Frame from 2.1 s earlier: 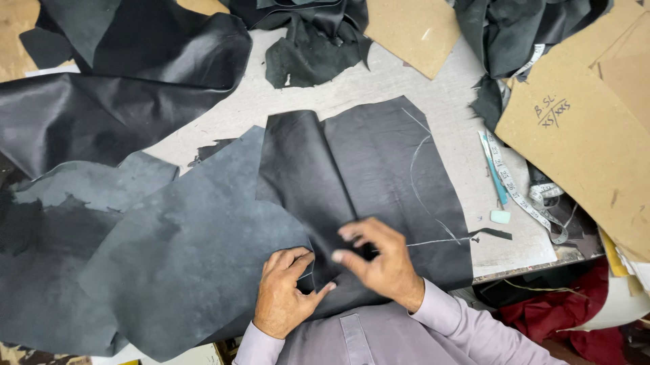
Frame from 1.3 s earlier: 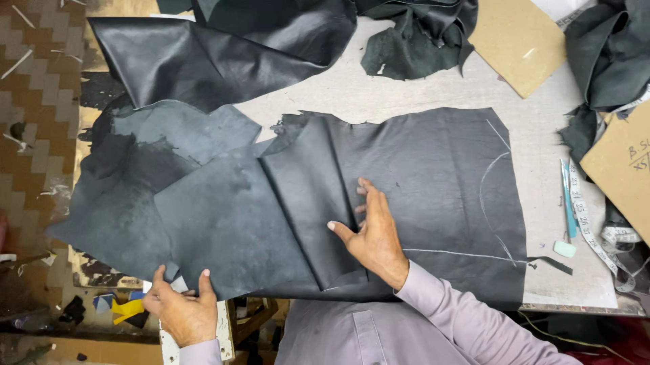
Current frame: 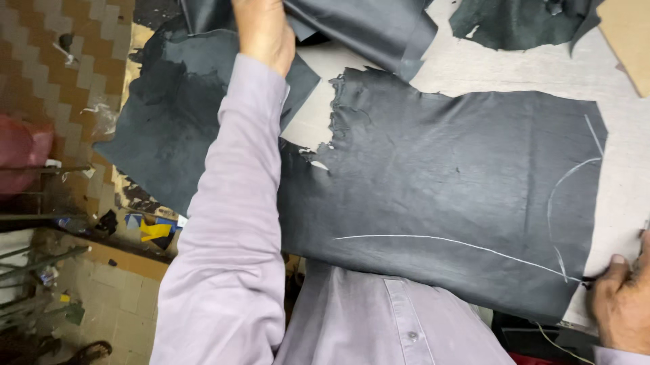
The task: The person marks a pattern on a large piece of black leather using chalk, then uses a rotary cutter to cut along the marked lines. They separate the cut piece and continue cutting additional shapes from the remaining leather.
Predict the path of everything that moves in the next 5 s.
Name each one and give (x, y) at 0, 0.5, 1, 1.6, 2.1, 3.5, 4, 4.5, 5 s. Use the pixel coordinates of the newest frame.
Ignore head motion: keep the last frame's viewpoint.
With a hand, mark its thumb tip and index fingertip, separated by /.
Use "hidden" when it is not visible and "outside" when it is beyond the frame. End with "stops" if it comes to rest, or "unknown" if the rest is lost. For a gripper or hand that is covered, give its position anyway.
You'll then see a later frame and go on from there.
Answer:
folded black leather piece with grey back: (324, 116) (364, 42) stops
pale green tailor's chalk: hidden hidden hidden (309, 224) (283, 216) (311, 188) (344, 184) (440, 160) (462, 160)

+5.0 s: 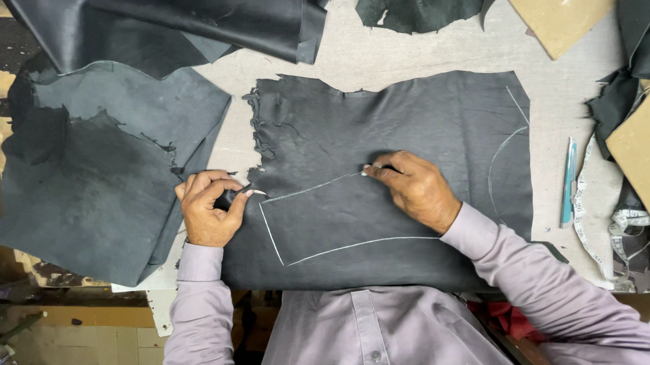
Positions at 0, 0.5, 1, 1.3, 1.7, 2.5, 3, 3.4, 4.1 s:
pale green tailor's chalk: (365, 172) (428, 147) (469, 129) (571, 70) (533, 94) (465, 155) (525, 169) (540, 143) (511, 183)
left hand: (249, 193)/(239, 191) (257, 189)/(247, 188) (263, 186)/(253, 181) (267, 182)/(257, 179) (268, 183)/(259, 180) (253, 197)/(245, 197) stops
right hand: (382, 174)/(368, 169) (436, 150)/(436, 146) (480, 132)/(476, 126) (585, 72)/(578, 68) (546, 92)/(543, 88) (479, 163)/(477, 150) (534, 177)/(538, 158) (544, 147)/(550, 133) (515, 185)/(515, 173)

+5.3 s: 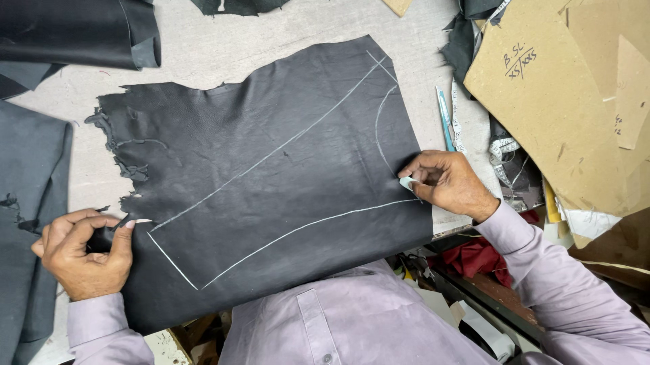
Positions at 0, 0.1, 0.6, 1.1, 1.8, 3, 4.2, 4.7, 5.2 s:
large chalk-marked black leather sheet: (274, 177) (274, 177) (274, 177) (274, 177) (274, 177) (274, 177) (312, 177) (295, 180) (290, 182)
pale green tailor's chalk: (407, 182) (408, 181) (417, 191) (423, 197) (440, 196) stops
teal cutter knife: (445, 120) (445, 120) (445, 120) (445, 120) (445, 120) (422, 67) (387, 125) (364, 116) (354, 140)
left hand: (130, 230)/(118, 232) (130, 231)/(118, 233) (134, 230)/(120, 234) (134, 231)/(122, 234) (136, 228)/(123, 231) (340, 57)/(337, 30) (378, 50)/(377, 39) (379, 71)/(377, 68) (382, 79)/(385, 77)
right hand: (412, 188)/(400, 178) (413, 188)/(402, 177) (422, 197)/(412, 189) (429, 205)/(420, 195) (447, 205)/(436, 199) (415, 77)/(413, 61) (390, 103)/(400, 89) (373, 90)/(386, 79) (365, 111)/(377, 102)

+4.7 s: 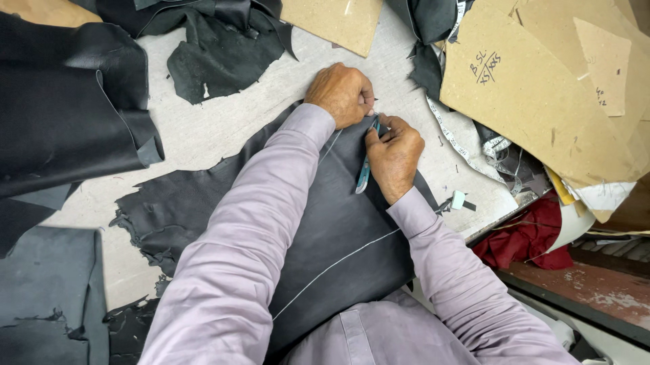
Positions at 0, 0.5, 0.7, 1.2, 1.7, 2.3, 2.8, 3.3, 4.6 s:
large chalk-marked black leather sheet: (315, 223) (310, 225) (310, 224) (308, 224) (308, 227) (313, 226) (318, 223) (338, 218) (345, 217)
teal cutter knife: (368, 157) (365, 182) (364, 177) (360, 170) (375, 190) (388, 189) (408, 205) (416, 199) (454, 217)
left hand: (370, 111)/(367, 110) (374, 118)/(377, 115) (371, 123)/(374, 118) (374, 117)/(384, 113) (375, 126)/(380, 118) (372, 123)/(379, 126) (377, 122)/(385, 123) (383, 124)/(394, 120) (390, 125)/(399, 121)
right hand: (369, 131)/(379, 117) (367, 152)/(376, 140) (364, 153)/(373, 140) (359, 144)/(369, 135) (362, 160)/(366, 151) (372, 169)/(372, 161) (388, 190)/(384, 180) (411, 205)/(405, 195) (450, 227)/(444, 220)

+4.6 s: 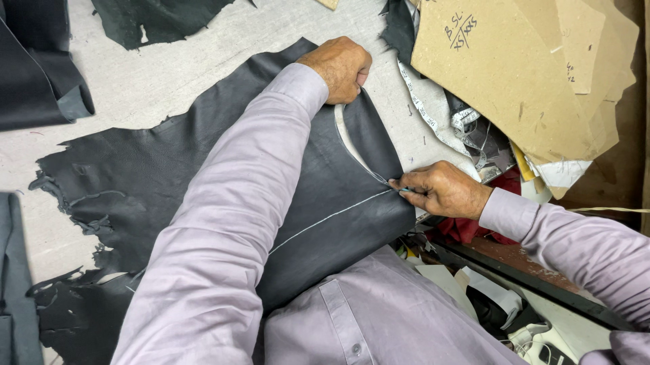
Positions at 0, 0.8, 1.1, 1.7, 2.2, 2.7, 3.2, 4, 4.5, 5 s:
large chalk-marked black leather sheet: (303, 188) (305, 189) (264, 188) (264, 188) (264, 188) (264, 188) (235, 155) (251, 152) (248, 193) (245, 196)
teal cutter knife: (406, 189) (427, 189) (395, 98) (367, 27) (155, 265) (126, 273) (180, 217) (181, 208) (235, 154) (263, 113)
crescent-shaped black leather offcut: (372, 137) (382, 117) (366, 97) (378, 56) (387, 63) stops
left hand: (347, 88)/(356, 85) (363, 79)/(363, 72) (321, 79)/(311, 33) (120, 296)/(66, 292) (82, 316)/(52, 309) (120, 323)/(78, 318) (121, 282)/(69, 285) (112, 245)/(96, 252) (107, 236)/(97, 248) (109, 232)/(99, 242)
right hand: (401, 199)/(396, 191) (433, 191)/(419, 178) (375, 116)/(386, 91) (360, 39)/(367, 26) (147, 274)/(116, 282) (124, 294)/(91, 297) (166, 233)/(149, 238) (176, 231)/(148, 232) (229, 172)/(204, 173) (252, 136)/(235, 135)

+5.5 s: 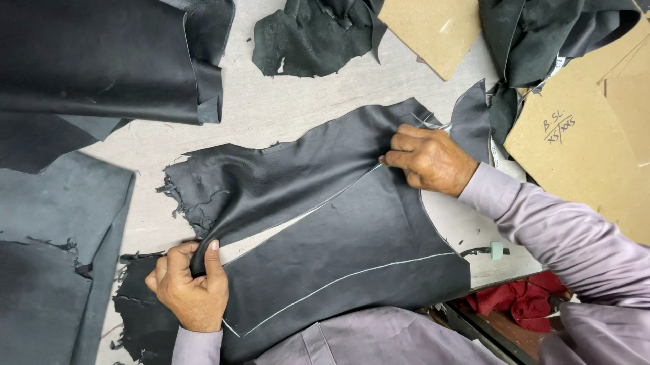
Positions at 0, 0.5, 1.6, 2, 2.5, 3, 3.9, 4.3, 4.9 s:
large chalk-marked black leather sheet: (320, 233) (324, 230) (346, 239) (320, 271) (300, 282) (302, 286) (300, 315) (306, 302) (324, 267)
teal cutter knife: (416, 144) (476, 88) (462, 136) (240, 331) (199, 325) outside outside (289, 350) (324, 321)
left hand: (216, 242)/(200, 246) (213, 241)/(199, 249) (215, 272)/(172, 245) (188, 300)/(160, 275) (179, 308)/(159, 296) (175, 303)/(163, 300) (193, 342)/(149, 329) outside/(235, 344) outside/(250, 326)
right hand: (409, 165)/(385, 158) (470, 109)/(444, 101) (432, 151)/(443, 144) (243, 338)/(230, 315) (197, 330)/(185, 308) outside/(223, 349) outside (280, 360)/(252, 364) (307, 335)/(287, 329)

